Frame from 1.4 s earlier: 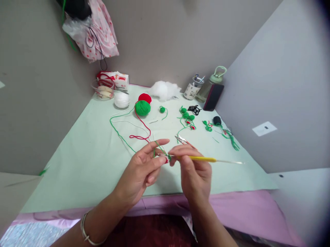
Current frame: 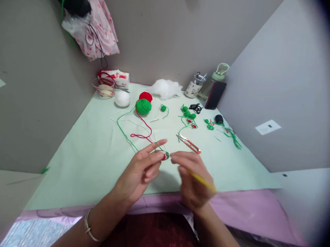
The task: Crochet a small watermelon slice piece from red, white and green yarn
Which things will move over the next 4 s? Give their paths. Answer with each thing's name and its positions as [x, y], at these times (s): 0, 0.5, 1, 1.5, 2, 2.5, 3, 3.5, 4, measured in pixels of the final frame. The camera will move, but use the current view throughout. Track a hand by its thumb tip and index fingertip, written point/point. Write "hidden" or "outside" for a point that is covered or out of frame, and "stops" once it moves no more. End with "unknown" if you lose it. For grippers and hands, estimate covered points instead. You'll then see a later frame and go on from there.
yellow-handled crochet hook: [202, 181] [193, 184] [203, 150] [178, 187] [198, 172] [204, 156] [194, 186] [203, 166] [202, 159]
left hand: [168, 153]/[167, 142] [170, 153]/[171, 144] [171, 155]/[171, 145] stops
right hand: [179, 163]/[170, 158] [178, 162]/[171, 158] [191, 151]/[181, 153] [171, 166]/[164, 158] [177, 160]/[170, 157] [185, 152]/[178, 152] [175, 167]/[168, 161] [180, 158]/[172, 156] [186, 153]/[178, 153]

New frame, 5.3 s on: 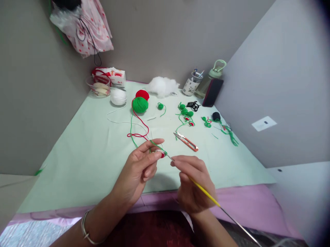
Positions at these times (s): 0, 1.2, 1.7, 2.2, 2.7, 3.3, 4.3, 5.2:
yellow-handled crochet hook: [204, 191] [173, 201] [198, 157] [201, 154] [209, 191] [211, 161] [200, 169] [206, 157]
crocheted watermelon slice: [162, 154] [156, 156] [168, 161] [166, 160] [164, 158] stops
left hand: [164, 151]/[163, 142] [159, 155]/[161, 147] [170, 158]/[169, 145] [167, 157]/[165, 135] [168, 156]/[164, 138] [168, 160]/[161, 135] [170, 156]/[165, 139] [166, 156]/[165, 143]
right hand: [184, 171]/[175, 161] [167, 179]/[154, 173] [183, 154]/[176, 154] [190, 152]/[180, 154] [193, 179]/[183, 167] [195, 158]/[183, 159] [176, 161]/[169, 157] [191, 155]/[180, 155]

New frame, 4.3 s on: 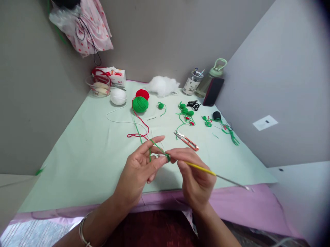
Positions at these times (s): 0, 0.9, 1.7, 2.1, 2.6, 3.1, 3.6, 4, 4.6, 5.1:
yellow-handled crochet hook: [200, 168] [206, 156] [198, 168] [198, 157] [206, 155] [210, 166] [204, 167] [199, 149] [184, 184] [182, 184]
right hand: [176, 161]/[169, 156] [191, 155]/[180, 155] [174, 158]/[167, 155] [184, 153]/[175, 152] [190, 155]/[180, 156] [184, 159]/[175, 155] [182, 159]/[175, 154] [188, 148]/[177, 150] [172, 163]/[164, 157] [174, 160]/[166, 155]

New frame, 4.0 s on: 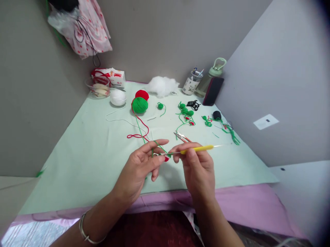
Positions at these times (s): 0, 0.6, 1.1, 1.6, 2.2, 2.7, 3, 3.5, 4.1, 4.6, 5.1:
yellow-handled crochet hook: [199, 149] [184, 184] [181, 184] [200, 149] [202, 190] [200, 151] [207, 152] [189, 195] [184, 183] [201, 156] [207, 154]
right hand: [187, 149]/[177, 151] [172, 164]/[163, 158] [174, 161]/[166, 156] [188, 148]/[178, 151] [174, 170]/[165, 163] [188, 150]/[179, 151] [196, 153]/[183, 154] [171, 169]/[164, 162] [173, 163]/[166, 156] [182, 154]/[175, 153] [192, 153]/[182, 154]

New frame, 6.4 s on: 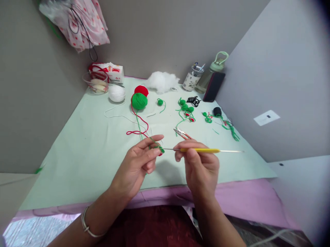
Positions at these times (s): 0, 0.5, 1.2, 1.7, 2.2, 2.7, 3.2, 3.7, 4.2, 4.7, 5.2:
yellow-handled crochet hook: [202, 150] [198, 143] [184, 201] [204, 153] [201, 149] [198, 159] [192, 156] [195, 149] [196, 159] [186, 178] [192, 168]
crocheted watermelon slice: [160, 150] [166, 154] [160, 147] [160, 153] [161, 157] [161, 151] [160, 151] [161, 149] [163, 156] [161, 154] [163, 155]
left hand: [165, 149]/[164, 138] [167, 151]/[167, 140] [163, 149]/[160, 138] [163, 151]/[163, 138] [167, 155]/[168, 136] [169, 152]/[167, 137] [164, 147]/[160, 132] [167, 150]/[165, 136] [165, 149]/[166, 135] stops
right hand: [184, 149]/[176, 148] [190, 143]/[180, 147] [167, 167]/[157, 161] [188, 152]/[180, 151] [188, 148]/[179, 149] [177, 154]/[171, 150] [177, 151]/[170, 148] [177, 147]/[169, 146] [175, 152]/[169, 150] [173, 154]/[167, 150] [170, 154]/[163, 151]

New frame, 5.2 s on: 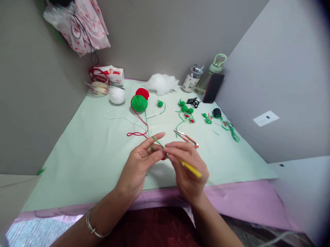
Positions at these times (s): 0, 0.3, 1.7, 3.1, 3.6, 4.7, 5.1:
yellow-handled crochet hook: [191, 169] [203, 151] [195, 148] [193, 148] [139, 130] [146, 138] [188, 148]
crocheted watermelon slice: [163, 156] [159, 153] [163, 157] [162, 155] [123, 143] [125, 149] [162, 158]
orange thread snips: [187, 139] [187, 139] [187, 139] [187, 139] [185, 136] [155, 135] hidden
left hand: [167, 149]/[165, 134] [163, 147]/[161, 133] [165, 151]/[163, 135] [165, 145]/[167, 139] [118, 128]/[116, 128] [119, 132]/[117, 131] [163, 153]/[162, 144]
right hand: [170, 155]/[162, 152] [182, 147]/[174, 149] [182, 144]/[174, 147] [175, 146]/[168, 147] [186, 139]/[187, 133] [151, 140]/[151, 125] [176, 146]/[168, 141]

